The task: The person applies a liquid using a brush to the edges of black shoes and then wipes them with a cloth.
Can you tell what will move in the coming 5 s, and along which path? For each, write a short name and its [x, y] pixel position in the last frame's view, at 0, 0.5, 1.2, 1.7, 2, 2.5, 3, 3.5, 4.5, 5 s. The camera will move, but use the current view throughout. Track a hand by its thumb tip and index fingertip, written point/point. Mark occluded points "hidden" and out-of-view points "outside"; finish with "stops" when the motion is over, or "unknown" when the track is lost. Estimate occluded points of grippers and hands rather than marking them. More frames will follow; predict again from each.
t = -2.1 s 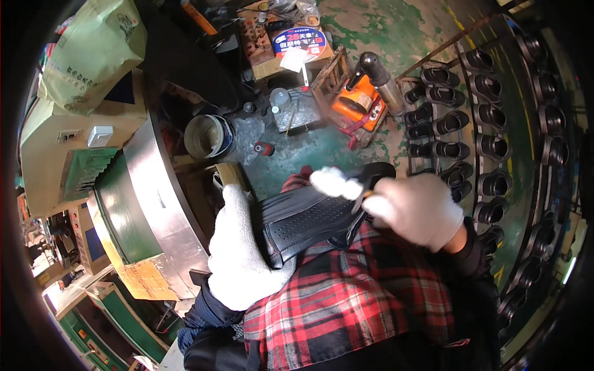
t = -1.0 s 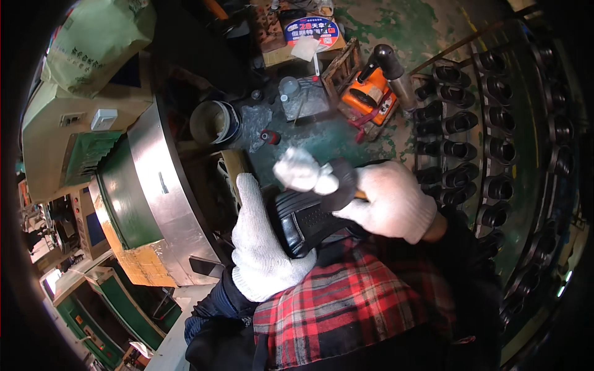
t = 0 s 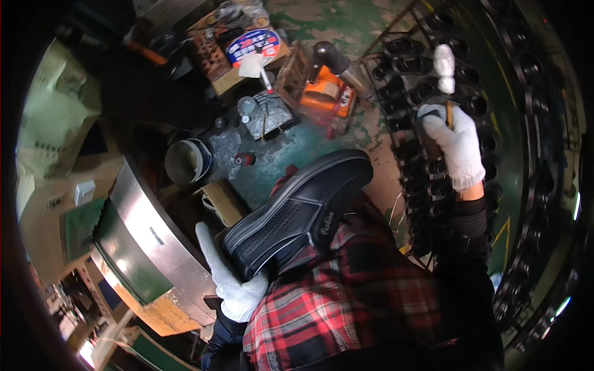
black slip-on shoe: [297, 211] [343, 169] [470, 176] [476, 172] [467, 196] [559, 170] [560, 154] [560, 162] hidden hidden
black slip-on shoe: [539, 102] [539, 102] [539, 102] [539, 102] [539, 102] [539, 102] [539, 102] [551, 120] [414, 146] [371, 176]
wooden brush with white cloth tip: [446, 79] [487, 133] [499, 140] [457, 149] [415, 165] [541, 164] [542, 102] [553, 110] [440, 209] [468, 164]
dark gray wiping cloth: [429, 132] [454, 171] [486, 177] [459, 175] hidden hidden hidden hidden [448, 214] [440, 153]
left hand: [256, 265]/[200, 224] [263, 218]/[285, 208] [423, 164]/[422, 180] [421, 170]/[420, 183] [438, 176]/[433, 191] [443, 175]/[442, 186] [394, 165]/[404, 169] [388, 160]/[391, 165] [382, 176]/[400, 191] [303, 206]/[304, 208]
right hand: [428, 118]/[422, 115] [464, 161]/[451, 157] [489, 178]/[478, 166] [451, 196]/[446, 187] [427, 201]/[428, 200] [542, 187]/[543, 190] [542, 124]/[542, 123] [548, 137]/[547, 138] [452, 214]/[437, 194] [446, 172]/[447, 160]

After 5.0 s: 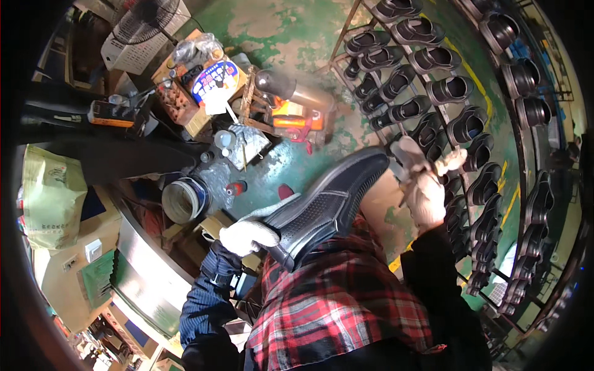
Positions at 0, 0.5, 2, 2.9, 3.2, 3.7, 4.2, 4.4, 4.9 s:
black slip-on shoe: [325, 206] [357, 159] [356, 139] [358, 175] [345, 218] [330, 227] [336, 234] [333, 238] [338, 239]
wooden brush with white cloth tip: [444, 165] [387, 99] [366, 81] [400, 114] [402, 142] [396, 121] [360, 141] [338, 199] [330, 219]
dark gray wiping cloth: [408, 160] [380, 117] [366, 95] [393, 131] [388, 162] [384, 159] [367, 179] [361, 218] [351, 217]
left hand: [266, 244]/[268, 245] [321, 170]/[329, 170] [326, 149]/[342, 146] [339, 200]/[306, 162] [317, 262]/[283, 204] [304, 287]/[256, 236] [315, 279]/[275, 233] [316, 274]/[286, 230] [323, 282]/[298, 234]
right hand: [418, 179]/[419, 165] [380, 107]/[374, 107] [365, 86]/[359, 92] [400, 121]/[390, 123] [404, 152]/[390, 156] [396, 149]/[383, 150] [361, 170]/[352, 168] [351, 229]/[351, 219] [345, 231]/[353, 218]

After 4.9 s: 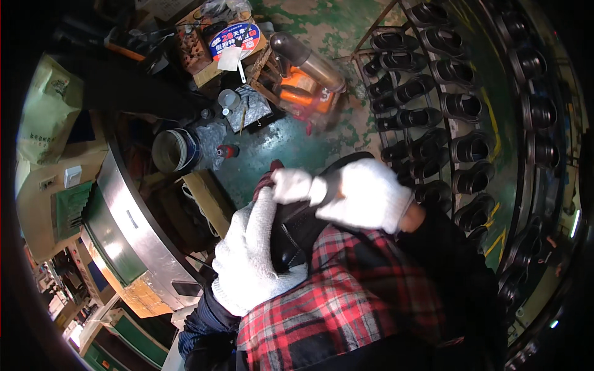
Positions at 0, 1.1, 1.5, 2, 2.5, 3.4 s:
black slip-on shoe: [311, 211] [302, 226] [305, 216] [308, 216] [306, 223] [310, 223]
wooden brush with white cloth tip: [308, 189] [298, 161] [294, 228] [294, 232] [334, 188] [333, 202]
dark gray wiping cloth: [330, 192] [323, 203] [317, 232] [315, 233] [356, 204] [351, 204]
left hand: [283, 254]/[268, 192] [274, 260]/[246, 209] [285, 271]/[242, 208] [277, 257]/[243, 206] [269, 256]/[237, 209] [270, 258]/[239, 212]
right hand: [321, 205]/[333, 195] [308, 203]/[307, 192] [323, 239]/[325, 228] [329, 241]/[325, 229] [359, 198]/[372, 196] [360, 208]/[361, 199]

